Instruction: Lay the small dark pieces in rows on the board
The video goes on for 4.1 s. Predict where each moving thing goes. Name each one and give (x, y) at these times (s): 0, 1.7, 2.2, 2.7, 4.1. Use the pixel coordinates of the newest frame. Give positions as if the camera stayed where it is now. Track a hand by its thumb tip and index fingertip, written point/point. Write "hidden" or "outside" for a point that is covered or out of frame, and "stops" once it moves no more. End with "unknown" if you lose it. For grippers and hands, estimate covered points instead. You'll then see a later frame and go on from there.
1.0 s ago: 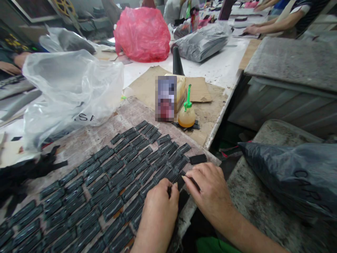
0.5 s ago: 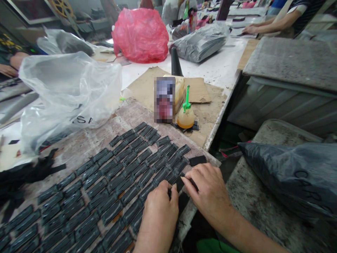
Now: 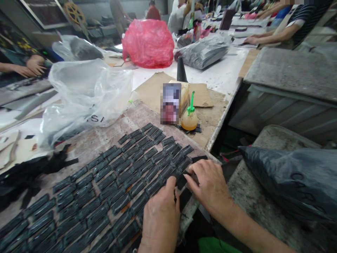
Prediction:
small black rectangular strip: (181, 182) hidden hidden hidden (167, 195)

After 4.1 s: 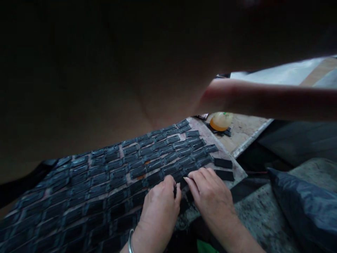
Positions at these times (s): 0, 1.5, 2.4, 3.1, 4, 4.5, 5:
left hand: (173, 186)/(176, 191) (166, 201)/(180, 187) (164, 203)/(177, 187) (167, 200)/(170, 206) (165, 201)/(170, 191) (154, 207)/(176, 187) unknown
right hand: (189, 177)/(190, 182) (190, 175)/(191, 182) (202, 183)/(191, 175) (192, 176)/(190, 178) (192, 176)/(192, 181) (192, 176)/(190, 181) (193, 185)/(189, 192)

